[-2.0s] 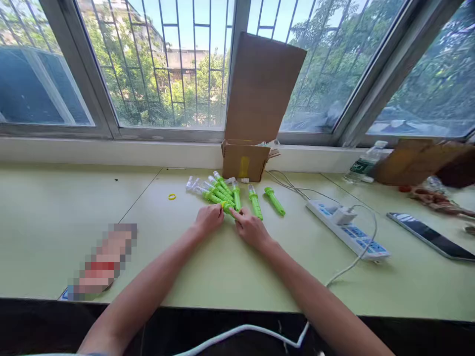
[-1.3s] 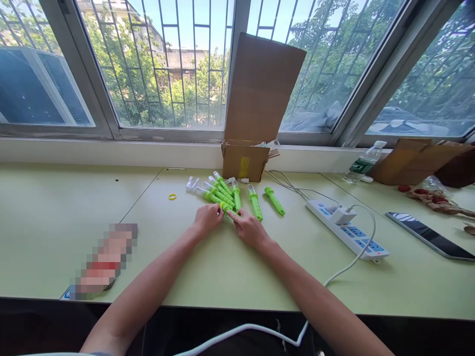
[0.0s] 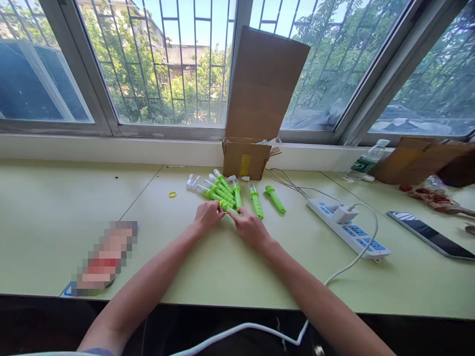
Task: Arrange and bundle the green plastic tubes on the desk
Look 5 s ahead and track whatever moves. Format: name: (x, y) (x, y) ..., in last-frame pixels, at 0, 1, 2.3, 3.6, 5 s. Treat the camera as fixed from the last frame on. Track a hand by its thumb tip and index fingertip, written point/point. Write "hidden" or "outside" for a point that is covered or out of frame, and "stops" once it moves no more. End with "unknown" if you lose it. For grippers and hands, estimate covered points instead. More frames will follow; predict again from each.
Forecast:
right hand: (239, 222)/(227, 210) (239, 220)/(233, 206) (242, 217)/(235, 202) (239, 218)/(230, 210) (241, 218)/(235, 205)

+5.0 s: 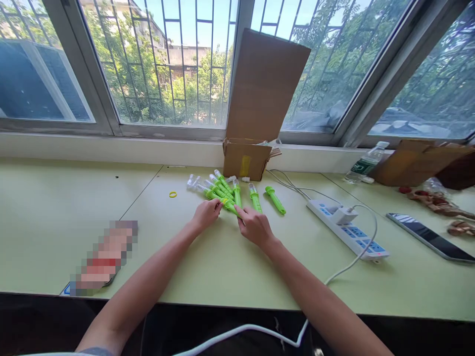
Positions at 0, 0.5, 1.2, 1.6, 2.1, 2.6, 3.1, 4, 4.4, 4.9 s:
left hand: (223, 205)/(221, 211) (222, 207)/(220, 212) (219, 214)/(219, 215) (222, 212)/(222, 213) (223, 207)/(221, 211) (222, 207)/(221, 211) (220, 212)/(219, 214) (224, 205)/(221, 213) (222, 208)/(220, 212) (220, 207)/(219, 213)

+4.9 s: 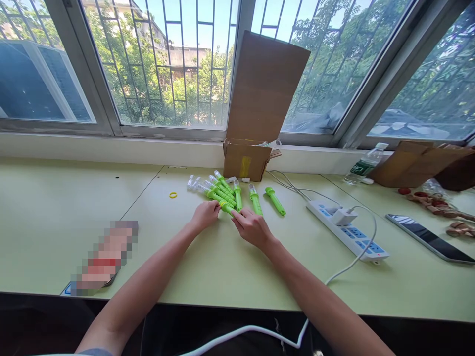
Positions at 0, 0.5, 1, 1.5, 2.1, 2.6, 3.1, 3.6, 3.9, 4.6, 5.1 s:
left hand: (220, 208)/(219, 214) (219, 213)/(218, 215) (225, 209)/(222, 212) (221, 204)/(218, 210) (223, 197)/(220, 205) (223, 199)/(222, 206) (225, 204)/(220, 209) (226, 206)/(223, 208) (225, 205)/(223, 208) (222, 211)/(221, 211) (227, 209)/(223, 210)
right hand: (234, 220)/(231, 213) (237, 219)/(231, 213) (238, 217)/(234, 208) (236, 220)/(232, 207) (242, 213)/(239, 200) (241, 213)/(238, 199) (245, 213)/(237, 202) (247, 215)/(235, 201) (248, 218)/(234, 205) (246, 220)/(230, 210) (245, 218)/(242, 213)

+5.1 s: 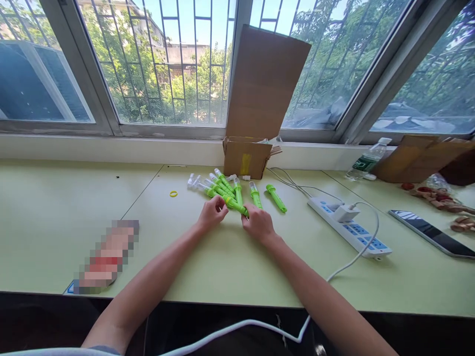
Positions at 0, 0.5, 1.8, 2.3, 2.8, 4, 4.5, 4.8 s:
green plastic tube: (236, 206) (237, 208) (237, 209) (235, 208) (234, 209) (212, 213) (215, 217) (215, 217)
left hand: (227, 207)/(223, 208) (227, 210)/(226, 201) (232, 205)/(228, 202) (228, 199)/(224, 207) (228, 199)/(224, 207) (207, 186)/(212, 199) (224, 194)/(220, 201) (225, 195)/(220, 202)
right hand: (245, 216)/(243, 211) (246, 218)/(246, 218) (244, 219)/(244, 218) (236, 216)/(237, 213) (235, 216)/(234, 214) (246, 199)/(244, 199) (247, 183)/(246, 179) (246, 184)/(244, 178)

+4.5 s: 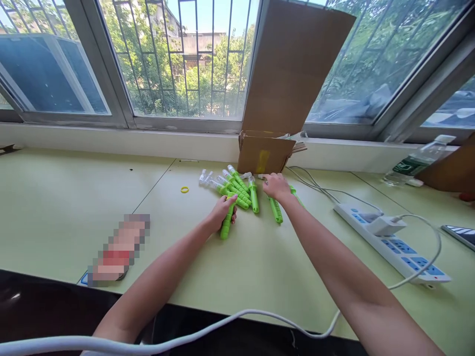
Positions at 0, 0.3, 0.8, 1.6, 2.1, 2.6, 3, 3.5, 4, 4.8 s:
green plastic tube: (228, 218) (228, 218) (228, 218) (243, 208) (241, 210) (237, 209) stops
translucent white cap: (262, 177) (261, 177) (263, 180) (269, 192) (262, 202) (256, 204) (252, 208) stops
left hand: (239, 194)/(233, 201) (240, 196)/(234, 202) (240, 195)/(235, 202) (253, 214)/(245, 203) (249, 215)/(246, 208) (243, 214)/(240, 205) stops
right hand: (264, 183)/(263, 178) (263, 183)/(261, 176) (262, 182)/(261, 179) (266, 193)/(268, 188) (255, 203)/(261, 194) (254, 205)/(254, 198) (255, 204)/(257, 211) (256, 204)/(258, 217) (255, 205)/(256, 215) (254, 205)/(254, 207)

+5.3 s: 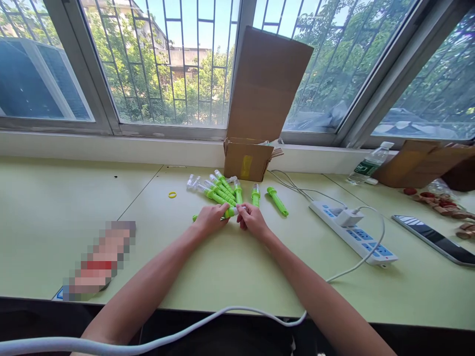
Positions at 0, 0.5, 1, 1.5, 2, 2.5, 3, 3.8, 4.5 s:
green plastic tube: (222, 214) (223, 213) (223, 214) (222, 214) (221, 208) (222, 200) (230, 203) (237, 210) (237, 210)
translucent white cap: (237, 211) (237, 211) (237, 211) (236, 211) (236, 202) (225, 183) (235, 187) (249, 189) (249, 188)
left hand: (228, 219)/(228, 211) (228, 219)/(227, 211) (226, 218)/(228, 209) (225, 219)/(227, 210) (229, 211)/(225, 204) (224, 198)/(224, 197) (232, 204)/(231, 198) (200, 200)/(201, 185) (202, 202)/(201, 186)
right hand: (237, 206)/(238, 213) (236, 207)/(237, 213) (238, 205)/(240, 216) (237, 206)/(241, 216) (243, 200)/(240, 204) (223, 225)/(223, 215) (226, 221)/(225, 218) (231, 218)/(231, 218) (231, 217)/(231, 217)

